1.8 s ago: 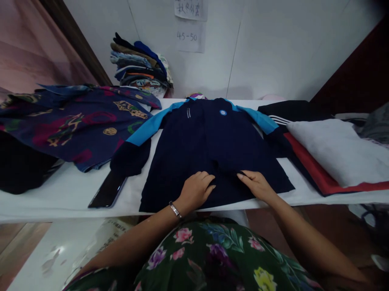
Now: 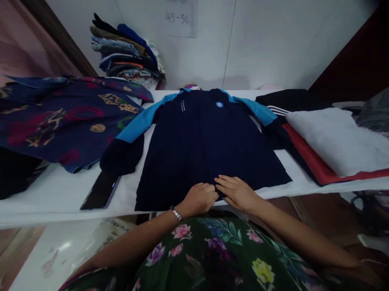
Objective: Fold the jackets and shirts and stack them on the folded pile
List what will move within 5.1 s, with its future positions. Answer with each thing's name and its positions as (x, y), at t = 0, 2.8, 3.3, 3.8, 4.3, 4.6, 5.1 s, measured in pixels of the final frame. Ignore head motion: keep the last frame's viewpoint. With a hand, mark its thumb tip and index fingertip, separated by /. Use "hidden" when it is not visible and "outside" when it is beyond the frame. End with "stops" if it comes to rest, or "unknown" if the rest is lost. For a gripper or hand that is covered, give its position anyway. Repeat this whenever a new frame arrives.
navy jacket with light blue sleeves: (207, 139) hidden (200, 139) (196, 140) (199, 134) stops
right hand: (223, 198)/(214, 187) (203, 194)/(195, 179) (204, 193)/(195, 175) (229, 162)/(224, 150) (273, 156)/(270, 161) (272, 139)/(270, 134) (282, 110)/(280, 114)

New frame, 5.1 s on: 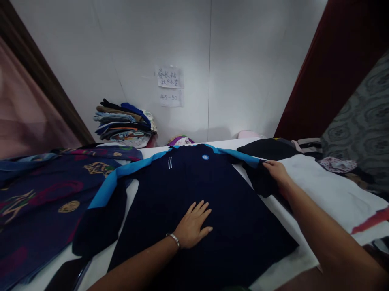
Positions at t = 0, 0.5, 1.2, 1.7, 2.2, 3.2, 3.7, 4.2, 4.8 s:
navy jacket with light blue sleeves: (191, 194) (192, 196) (200, 200) (186, 203) (180, 203) (184, 203) (182, 201) (182, 199) (181, 189)
left hand: (211, 230)/(213, 210) (215, 178)/(224, 187) (212, 121)/(212, 126) unknown
right hand: (263, 163)/(263, 166) (219, 193)/(218, 191) (265, 216)/(258, 205) (228, 257)/(211, 232) (221, 269)/(204, 258) outside outside (218, 243)/(216, 218) (216, 239)/(213, 220)

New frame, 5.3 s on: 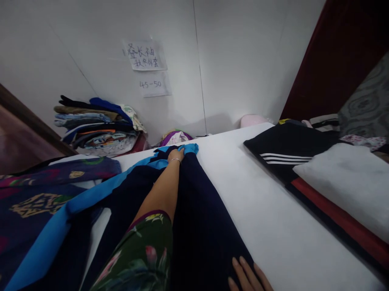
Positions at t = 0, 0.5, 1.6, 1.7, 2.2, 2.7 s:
navy jacket with light blue sleeves: (173, 210) (173, 213) (169, 252) (169, 252) (163, 269) (157, 288)
left hand: (184, 147)/(180, 149) (202, 163)/(197, 156) (219, 263)/(215, 230) outside/(223, 254) outside outside

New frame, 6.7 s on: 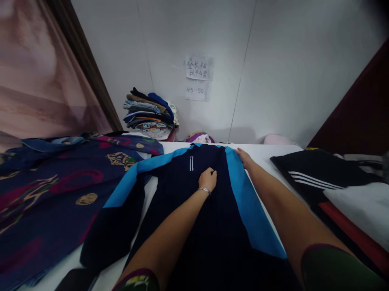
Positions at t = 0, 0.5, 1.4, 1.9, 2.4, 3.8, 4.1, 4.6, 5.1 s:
navy jacket with light blue sleeves: (207, 204) (205, 203) (205, 210) (206, 216) (205, 217) (202, 205) (202, 202) (203, 204) (203, 208)
left hand: (214, 172)/(215, 175) (210, 181)/(210, 183) (211, 181)/(211, 182) (216, 179)/(208, 176) (210, 179)/(206, 174) (202, 188)/(203, 182) (203, 189)/(206, 181) (205, 192)/(208, 187) (206, 194)/(209, 188)
right hand: (234, 150)/(236, 147) (228, 157)/(232, 149) (228, 215)/(228, 199) outside outside (229, 158)/(232, 153) (222, 152)/(224, 147) (219, 160)/(223, 152) (212, 170)/(214, 163)

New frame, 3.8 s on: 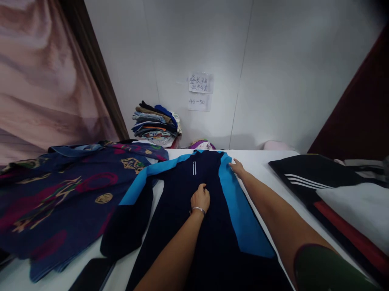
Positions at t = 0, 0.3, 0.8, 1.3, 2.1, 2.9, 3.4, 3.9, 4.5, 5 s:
navy jacket with light blue sleeves: (205, 206) (205, 204) (206, 205) (206, 209) (205, 211) (198, 217) (195, 244) (202, 228) (208, 245) (228, 223)
left hand: (205, 190)/(205, 185) (206, 190)/(208, 183) (207, 194)/(210, 189) (208, 195)/(211, 190) (210, 197)/(212, 193) (130, 219)/(128, 216) (177, 217)/(179, 195) (164, 272)/(168, 252) outside/(172, 261) (250, 283)/(246, 259)
right hand: (230, 163)/(232, 158) (223, 157)/(224, 153) (220, 164)/(224, 157) (214, 173)/(216, 167) (247, 283)/(239, 260) outside/(231, 281) (239, 271)/(225, 237) (214, 261)/(214, 248) (257, 122)/(245, 118) (289, 130)/(286, 123)

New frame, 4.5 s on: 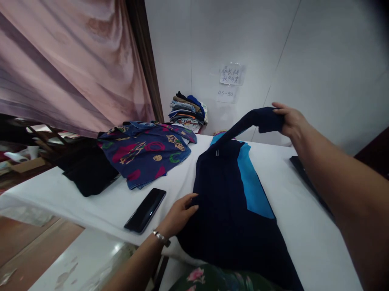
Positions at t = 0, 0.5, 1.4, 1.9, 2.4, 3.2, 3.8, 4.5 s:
navy jacket with light blue sleeves: (225, 190) (239, 188) (238, 187) hidden hidden (234, 181) (238, 186) (208, 185)
left hand: (198, 206)/(200, 196) (249, 223)/(249, 213) (216, 156)/(222, 160) unknown
right hand: (278, 112)/(269, 108) (309, 122)/(310, 115) (217, 224)/(209, 205) (215, 225)/(210, 203) (214, 220)/(211, 201) (217, 222)/(212, 201) (271, 204)/(272, 193) (231, 231)/(227, 225)

